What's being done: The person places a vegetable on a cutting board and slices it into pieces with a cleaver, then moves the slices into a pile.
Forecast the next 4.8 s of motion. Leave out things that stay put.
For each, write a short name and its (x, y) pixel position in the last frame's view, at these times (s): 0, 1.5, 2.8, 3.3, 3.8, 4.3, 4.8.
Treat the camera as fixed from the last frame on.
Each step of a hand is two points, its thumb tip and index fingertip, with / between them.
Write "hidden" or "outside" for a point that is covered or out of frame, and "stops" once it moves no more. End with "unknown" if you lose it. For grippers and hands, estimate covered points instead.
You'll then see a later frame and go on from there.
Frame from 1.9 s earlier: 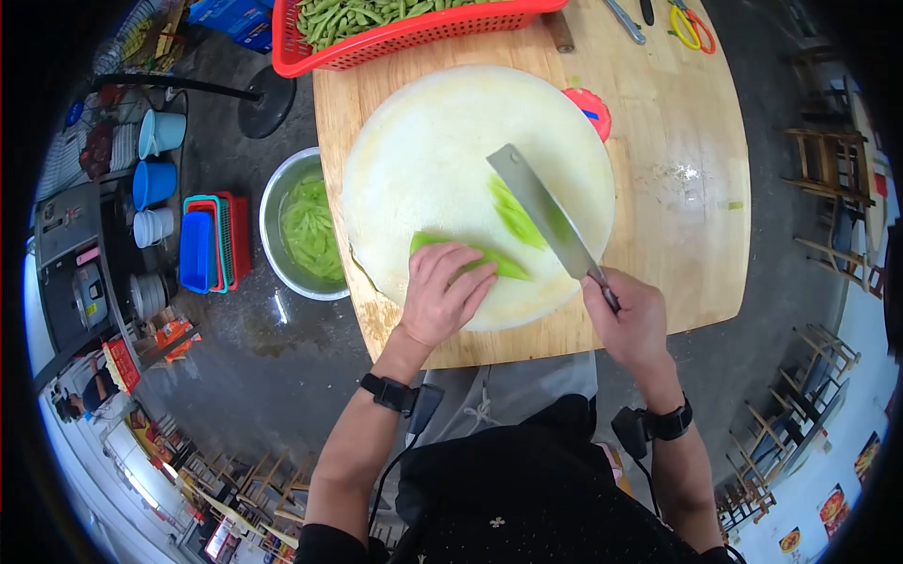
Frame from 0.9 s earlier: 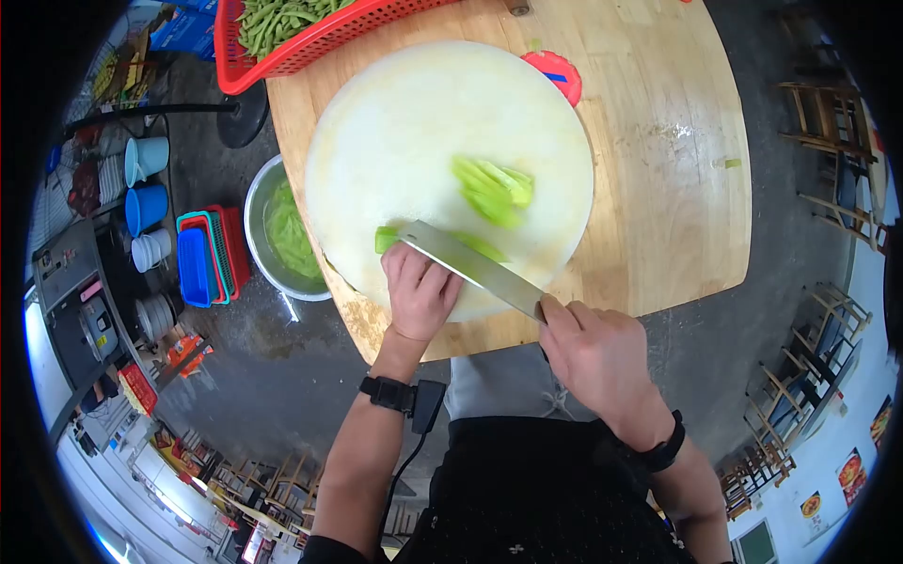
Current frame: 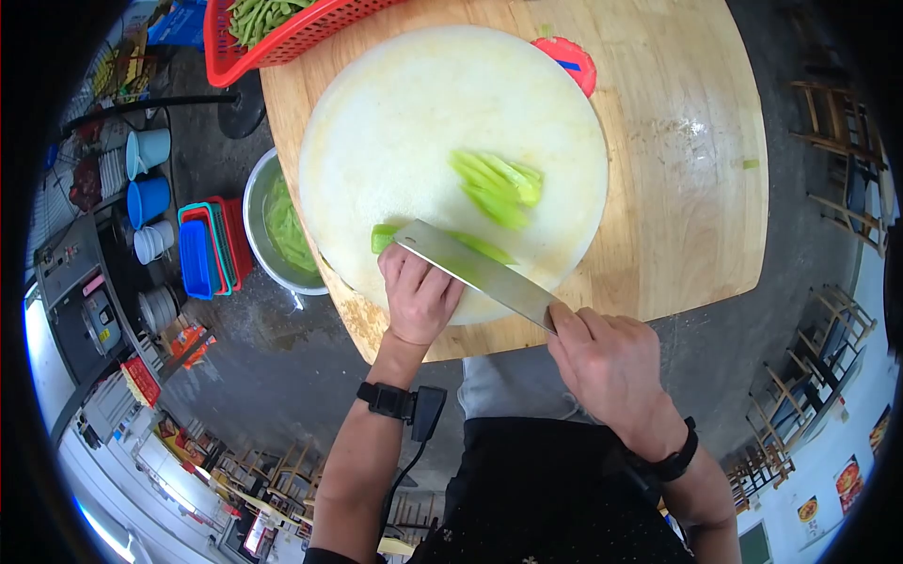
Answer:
steel cleaver: (488, 276) (491, 193) (483, 275) (484, 277) (485, 279) (488, 276) (470, 257)
right hand: (562, 335)/(563, 316) (541, 252)/(554, 262) (556, 327)/(559, 314) (560, 335)/(564, 318) (559, 339)/(563, 317) (560, 333)/(566, 320) (542, 310)/(539, 294)

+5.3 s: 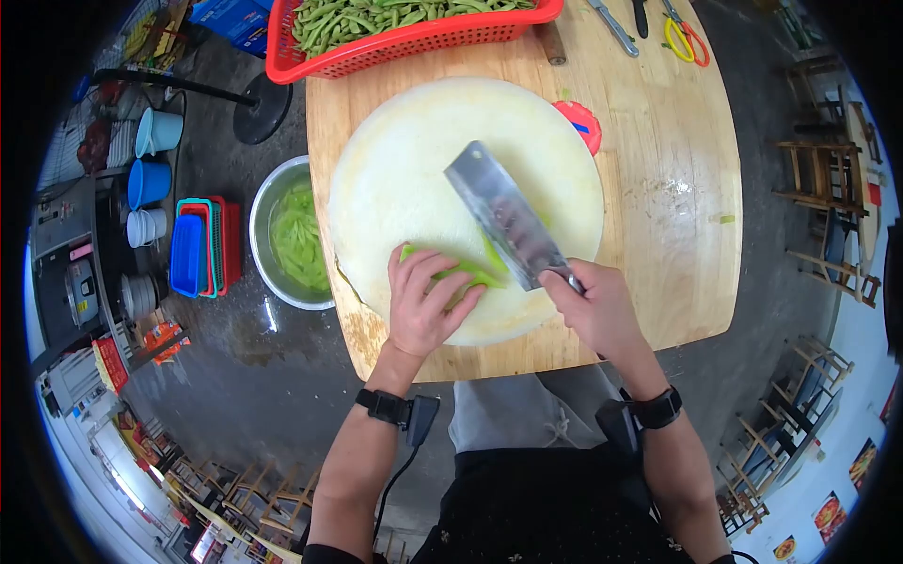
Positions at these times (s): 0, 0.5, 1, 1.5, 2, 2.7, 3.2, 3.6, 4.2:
steel cleaver: (515, 228) (520, 276) (499, 298) (499, 301) (504, 300) (480, 239) (544, 221) (489, 291) (492, 296)
right hand: (546, 278)/(555, 296) (566, 330)/(572, 331) (556, 353)/(562, 344) (556, 359)/(559, 340) (565, 356)/(571, 351) (522, 290)/(534, 295) (568, 280)/(569, 293) (545, 346)/(549, 335) (554, 355)/(560, 346)

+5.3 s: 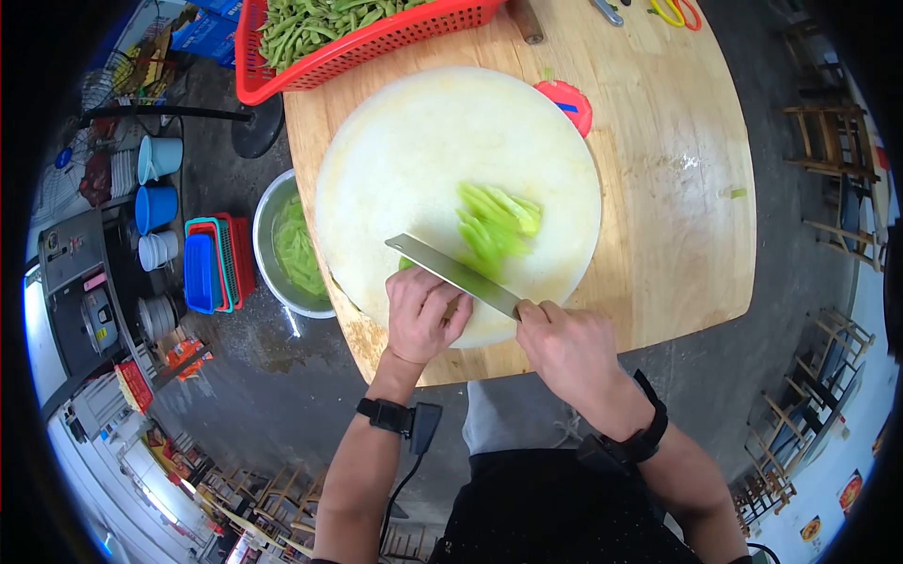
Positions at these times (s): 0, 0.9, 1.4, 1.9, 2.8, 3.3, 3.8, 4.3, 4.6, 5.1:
steel cleaver: (463, 279) (471, 288) (469, 294) (475, 298) (450, 270) (521, 263) (465, 254) (483, 233) (496, 255) (499, 270)
peeled green vegetable stalk: (437, 274) (444, 271) (445, 275) (448, 277) (440, 269) (441, 268) (438, 300) stops
left hand: (463, 294)/(460, 287) (462, 291)/(458, 284) (459, 299)/(452, 284) (456, 299)/(452, 283) (464, 292)/(459, 280) (454, 294)/(451, 270) (432, 333)/(426, 308) (429, 332)/(412, 299) (410, 303)/(400, 281) (441, 257)/(463, 252)
right hand: (536, 332)/(536, 322) (535, 342)/(542, 333) (544, 347)/(549, 343) (544, 349)/(547, 336) (521, 315)/(530, 316) (567, 297)/(576, 307) (514, 297)/(527, 290) (511, 283)/(518, 268) (508, 302)/(509, 313) (515, 319)/(516, 331)

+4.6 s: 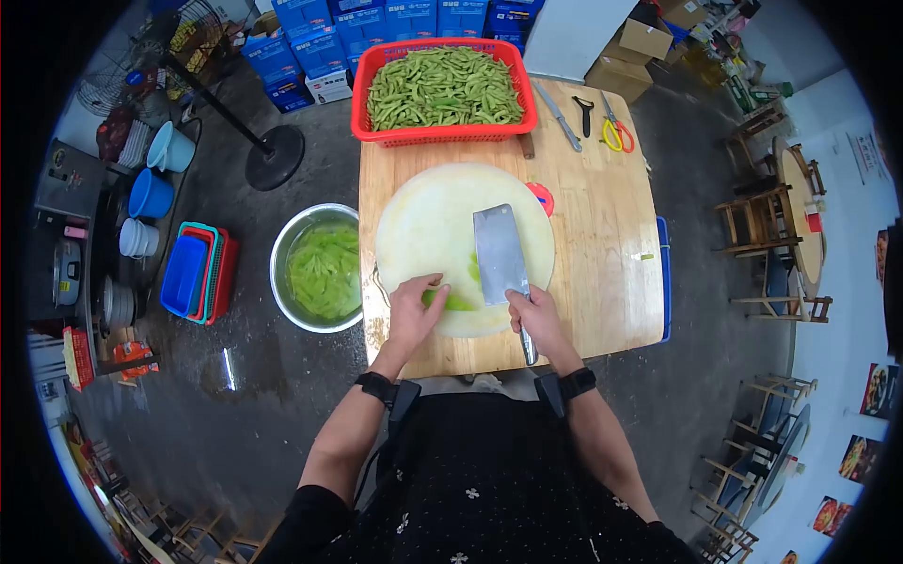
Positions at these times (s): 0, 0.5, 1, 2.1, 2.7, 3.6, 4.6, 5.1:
steel cleaver: (502, 264) (505, 269) (593, 306) (600, 296) (546, 278) (581, 287) (544, 324) (513, 301)
pile of green vegetable slices: (476, 266) (476, 266) (487, 263) (491, 269) (490, 265) (486, 249) stops
left hand: (445, 289)/(438, 277) (466, 267)/(474, 271) (476, 274)/(486, 251) (491, 283)/(512, 250) (493, 281)/(503, 247) (476, 269)/(476, 242) (441, 317)/(444, 294) (453, 306)/(453, 291)
right hand: (506, 290)/(505, 300) (512, 297)/(510, 306) (597, 336)/(593, 346) (610, 322)/(603, 326) (566, 307)/(567, 311) (588, 312)/(587, 322) (557, 357)/(559, 370) (543, 325)/(549, 329)

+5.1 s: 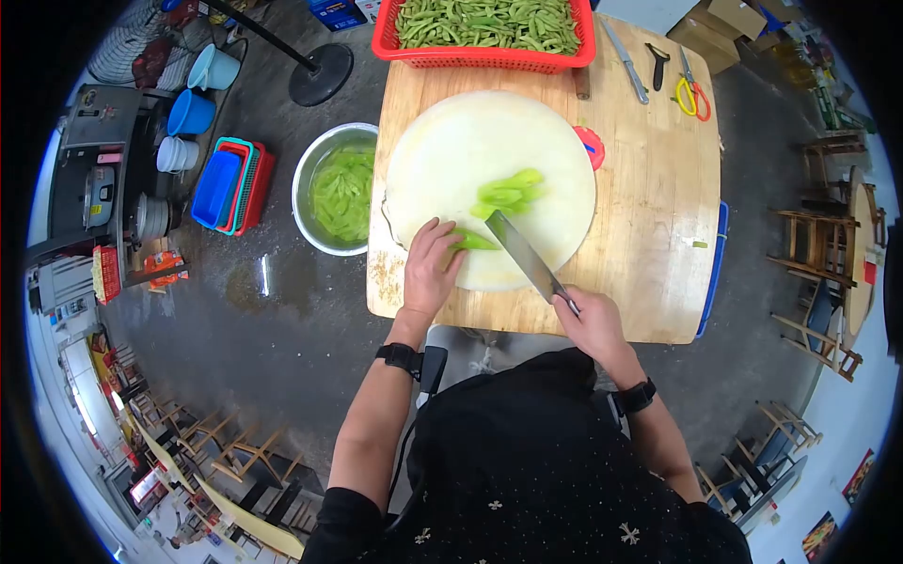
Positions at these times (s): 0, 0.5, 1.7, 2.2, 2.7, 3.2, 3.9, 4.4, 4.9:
steel cleaver: (529, 261) (500, 240) (595, 245) (588, 247) (504, 225) (483, 236) (481, 246) (488, 251) (488, 253)
right hand: (557, 297)/(564, 302) (538, 270)/(544, 270) (598, 284)/(595, 298) (596, 278)/(593, 292) (540, 261)/(541, 253) (526, 275)/(526, 263) (528, 285)/(529, 270) (530, 290)/(534, 278) (529, 291)/(532, 279)

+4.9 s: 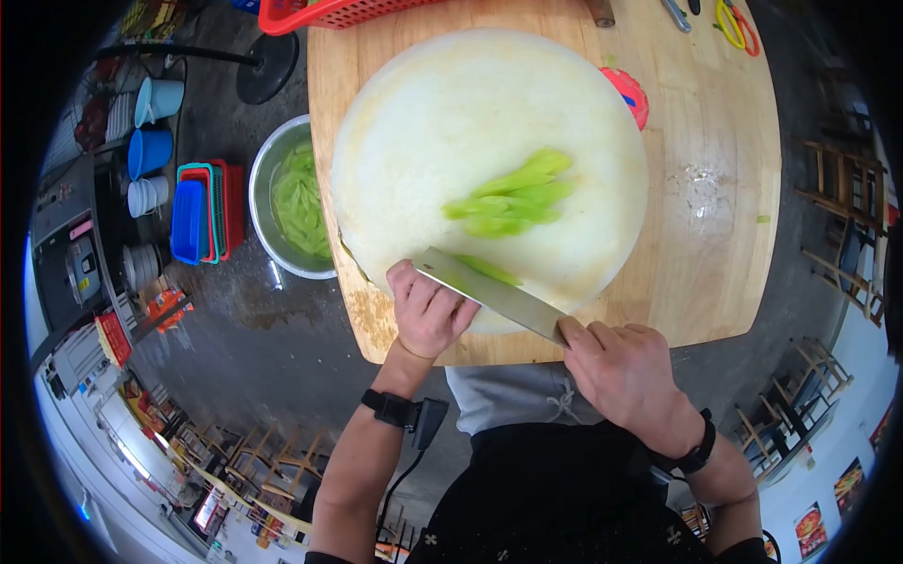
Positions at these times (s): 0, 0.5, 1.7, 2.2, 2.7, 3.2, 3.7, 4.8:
steel cleaver: (502, 299) (487, 283) (567, 208) (486, 291) (486, 301) (489, 300) (492, 298) (497, 229)
peeled green vegetable stalk: (471, 271) (461, 268) (460, 268) (455, 268) (460, 267) (462, 268) (462, 269) (452, 265)
right hand: (569, 351)/(572, 333) (560, 331)/(553, 311) (605, 285)/(606, 282) (565, 345)/(565, 325) (557, 353)/(559, 329) (558, 352)/(560, 333) (560, 352)/(564, 333) (549, 293)/(555, 281)

